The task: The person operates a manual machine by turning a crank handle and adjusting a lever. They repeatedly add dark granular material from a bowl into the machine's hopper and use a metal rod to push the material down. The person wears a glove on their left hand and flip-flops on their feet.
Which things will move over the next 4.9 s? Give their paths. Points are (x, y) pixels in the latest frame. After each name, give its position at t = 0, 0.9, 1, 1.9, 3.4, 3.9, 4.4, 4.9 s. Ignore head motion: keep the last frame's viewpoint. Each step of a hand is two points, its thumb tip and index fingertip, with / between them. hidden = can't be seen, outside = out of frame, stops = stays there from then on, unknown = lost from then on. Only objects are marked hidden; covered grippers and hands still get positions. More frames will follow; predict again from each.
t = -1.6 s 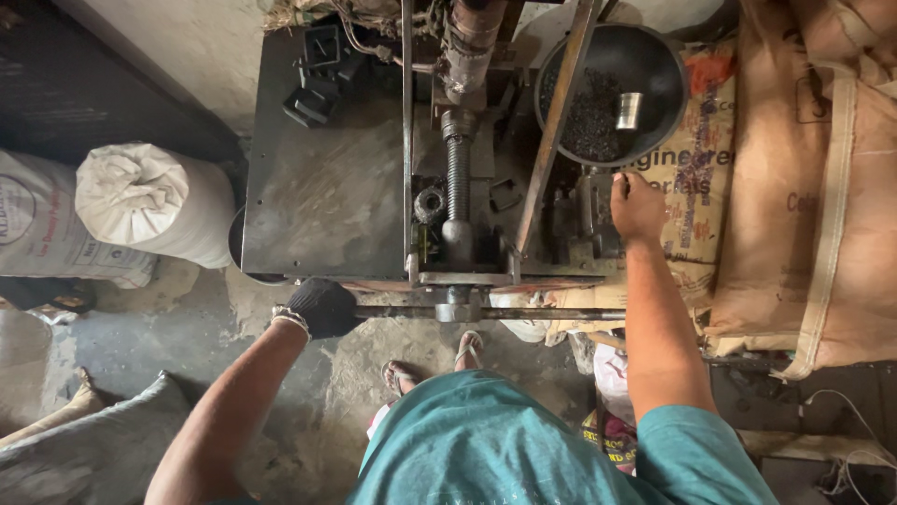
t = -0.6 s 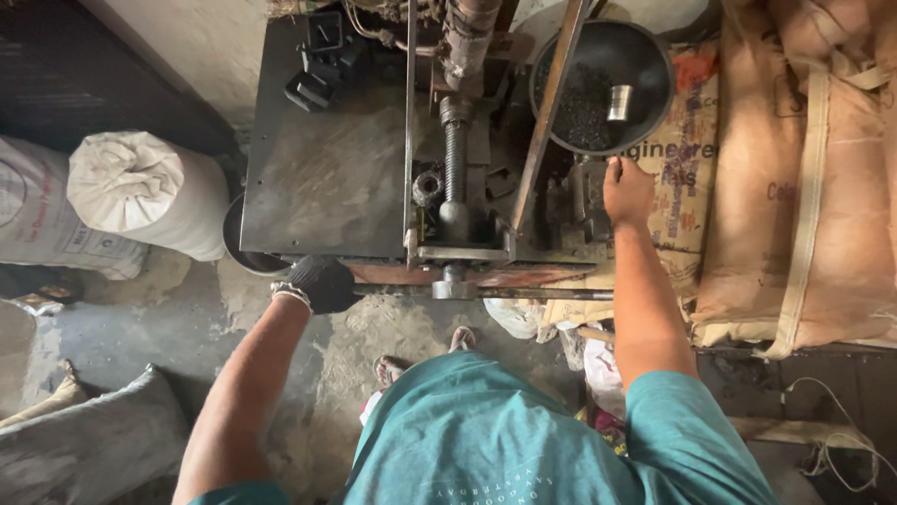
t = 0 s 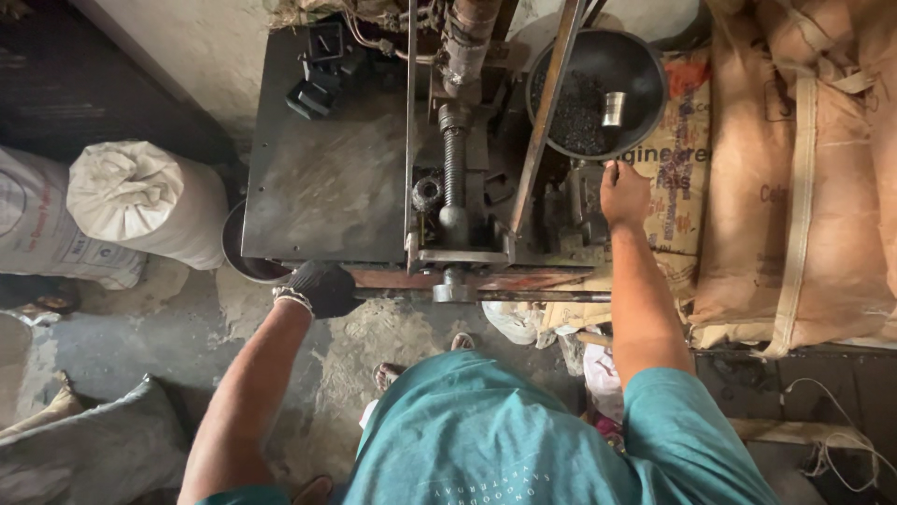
steel crank handle bar: (453, 293) (458, 296) (454, 297) (461, 287) (460, 294) (460, 297) (458, 306) (456, 317)
small switch lever: (610, 168) (608, 171) (605, 194) (615, 245) (645, 163) (645, 163) hidden hidden
right hand: (612, 162)/(609, 162) (621, 168)/(616, 172) (614, 185)/(617, 186) (625, 236)/(616, 232) (630, 168)/(637, 165) unknown

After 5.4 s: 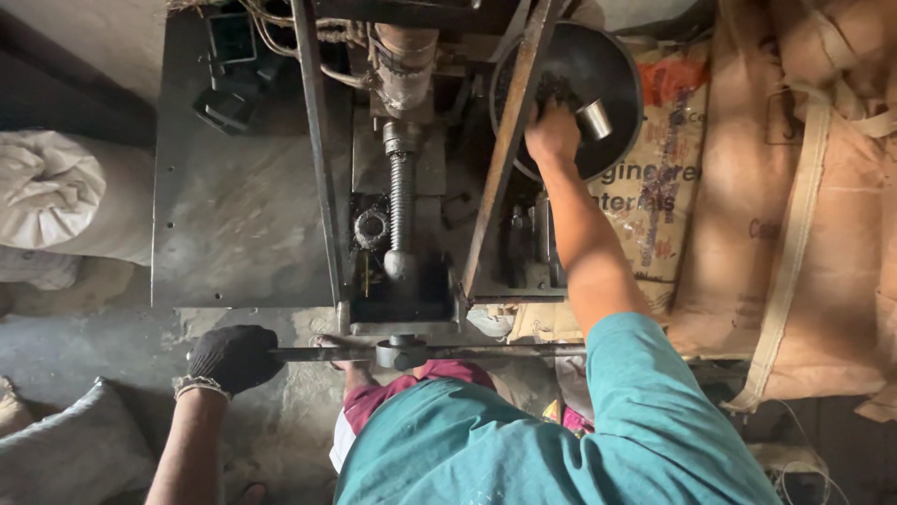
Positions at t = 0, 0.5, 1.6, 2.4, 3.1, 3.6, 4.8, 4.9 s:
steel crank handle bar: (401, 353) (399, 352) (373, 339) (379, 328) (387, 333) stops
small switch lever: hidden hidden hidden hidden (562, 229) (565, 219) (555, 243) (564, 278)
handful of black granules: (554, 101) (629, 89) hidden hidden hidden hidden hidden hidden
left hand: (279, 354)/(269, 352) (272, 355)/(266, 352) (251, 336)/(247, 329) (257, 334)/(249, 320) (270, 334)/(255, 331) (271, 326)/(256, 324) (261, 343)/(245, 335) (259, 340)/(241, 331)
right hand: (532, 102)/(550, 104) (666, 74)/(646, 77) unknown

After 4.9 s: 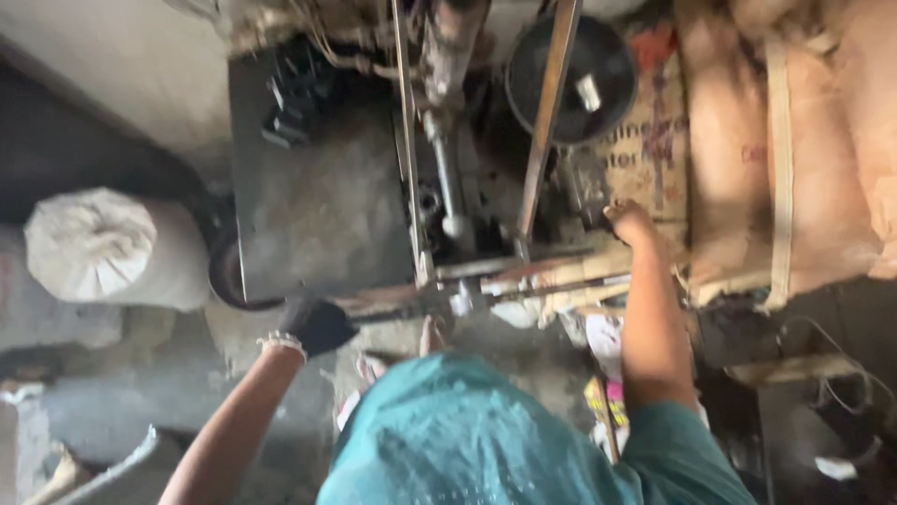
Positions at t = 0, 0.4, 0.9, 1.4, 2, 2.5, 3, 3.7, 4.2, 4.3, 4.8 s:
steel crank handle bar: (469, 302) (469, 312) (475, 327) (476, 316) (492, 315) (493, 316) (486, 316) (453, 301) (439, 300) stops
left hand: (356, 334)/(335, 332) (349, 336)/(338, 331) (355, 346)/(342, 341) (354, 349)/(342, 342) (354, 347)/(339, 346) (361, 338)/(353, 333) (302, 275)/(308, 265) (299, 255)/(308, 249) (386, 121)/(361, 92) (386, 104)/(360, 74) (375, 123)/(349, 92)
right hand: (604, 206)/(614, 204) (612, 208)/(615, 199) (451, 116)/(451, 102) (498, 90)/(498, 90) (667, 247)/(659, 253) (674, 248)/(659, 267) (324, 327)/(320, 321) (615, 242)/(623, 239) (445, 100)/(455, 109) (441, 106)/(445, 112) (467, 100)/(471, 98)

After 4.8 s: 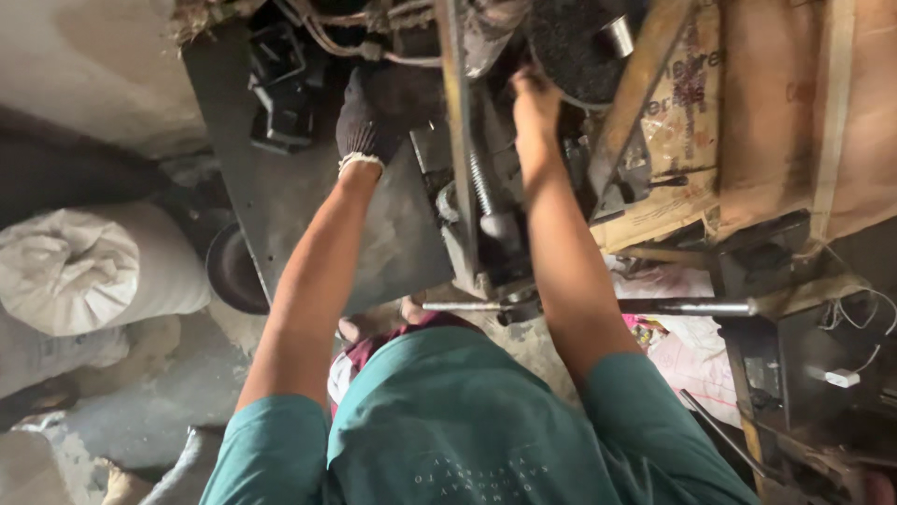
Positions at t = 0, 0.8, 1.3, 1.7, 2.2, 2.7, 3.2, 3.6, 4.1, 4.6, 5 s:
metal mold block: (395, 107) (328, 275) (335, 266) (331, 261) (314, 259) (363, 239) (363, 255) (364, 270) (354, 265) (349, 273) (344, 272)
square metal mold plate: hidden (349, 247) (353, 241) (347, 241) (330, 235) (384, 218) (396, 180) (383, 186) stops
left hand: (416, 112)/(376, 72) (347, 308)/(294, 238) (323, 304)/(314, 235) (308, 295)/(321, 229) (325, 292)/(287, 225) (378, 243)/(356, 192) (408, 204)/(414, 150) (376, 263)/(376, 234) (374, 278)/(383, 228) (374, 291)/(384, 243) (352, 296)/(336, 260)
right hand: (522, 64)/(522, 57) (498, 250)/(503, 240) (376, 234)/(348, 220) (373, 240)/(369, 230) (456, 265)/(467, 277) (495, 253)/(498, 244) (506, 241)/(510, 236) (506, 242)/(510, 236) (508, 231)/(513, 227) (502, 236)/(506, 233) (477, 281)/(478, 276)

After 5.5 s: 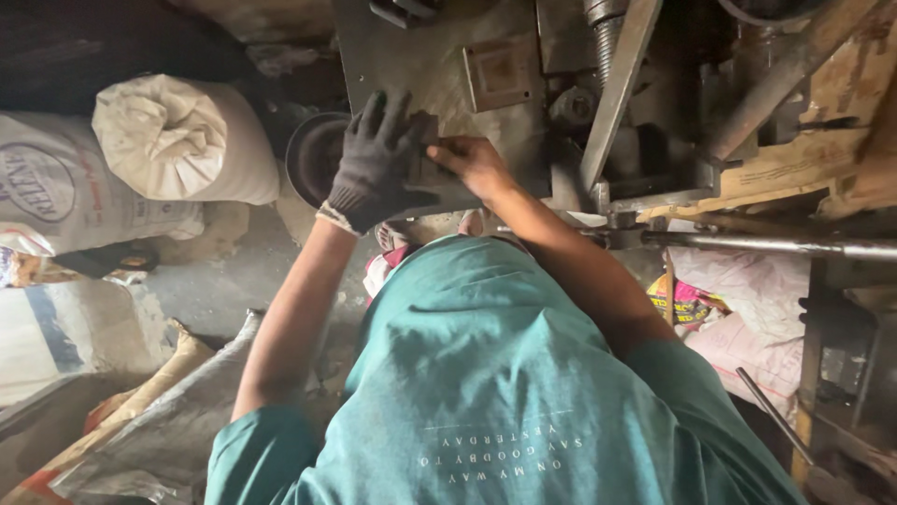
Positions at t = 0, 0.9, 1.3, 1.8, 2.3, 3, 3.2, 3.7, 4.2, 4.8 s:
metal mold block: (418, 151) (418, 157) (418, 155) (419, 157) (407, 157) (442, 147) (436, 142) (475, 89) (534, 2) outside
square metal mold plate: (500, 74) (500, 74) (500, 74) (489, 93) (445, 152) (460, 137) (460, 129) (497, 66) hidden hidden
black square plastic part: (429, 157) (509, 117) outside hidden hidden hidden hidden hidden hidden hidden
left hand: (432, 200)/(422, 114) (436, 196)/(423, 112) (434, 198)/(420, 113) (438, 196)/(420, 113) (416, 201)/(374, 128) (421, 158)/(439, 98) (422, 156)/(437, 100) (484, 121)/(438, 77) outside outside
right hand: (431, 153)/(435, 148) (540, 129)/(544, 124) outside (523, 103)/(493, 50) (489, 182)/(449, 108) (434, 190)/(480, 104) (455, 178)/(488, 102) (636, 171)/(663, 149) (640, 164)/(662, 150) (656, 133)/(675, 112)

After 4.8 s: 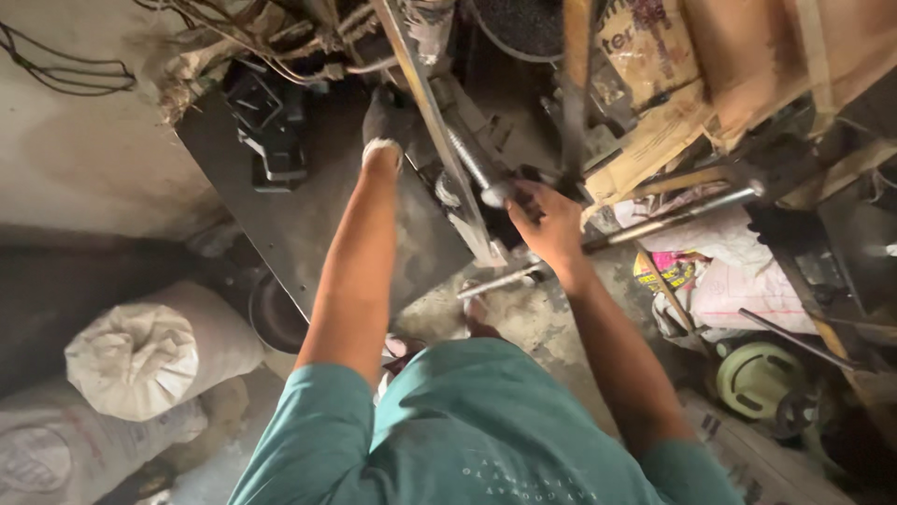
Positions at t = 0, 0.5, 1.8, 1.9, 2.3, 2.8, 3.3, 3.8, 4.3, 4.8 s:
small switch lever: hidden (657, 99) (657, 99) (657, 99) (657, 99) (657, 99) (616, 56) (632, 57) stops
left hand: (405, 95)/(395, 89) (349, 319)/(341, 296) (476, 345)/(453, 342) (463, 345)/(439, 340) (455, 358)/(428, 343) (501, 337)/(486, 339) (504, 340)/(488, 343) (515, 333)/(497, 341) (515, 336)/(501, 346) (517, 334)/(502, 349)
right hand: (511, 200)/(517, 178) (680, 218)/(683, 205) (716, 131)/(713, 138) (703, 129)/(699, 136) (669, 139)/(662, 142) (717, 96)/(719, 84) (632, 54)/(634, 37) (647, 55)/(639, 48) stops

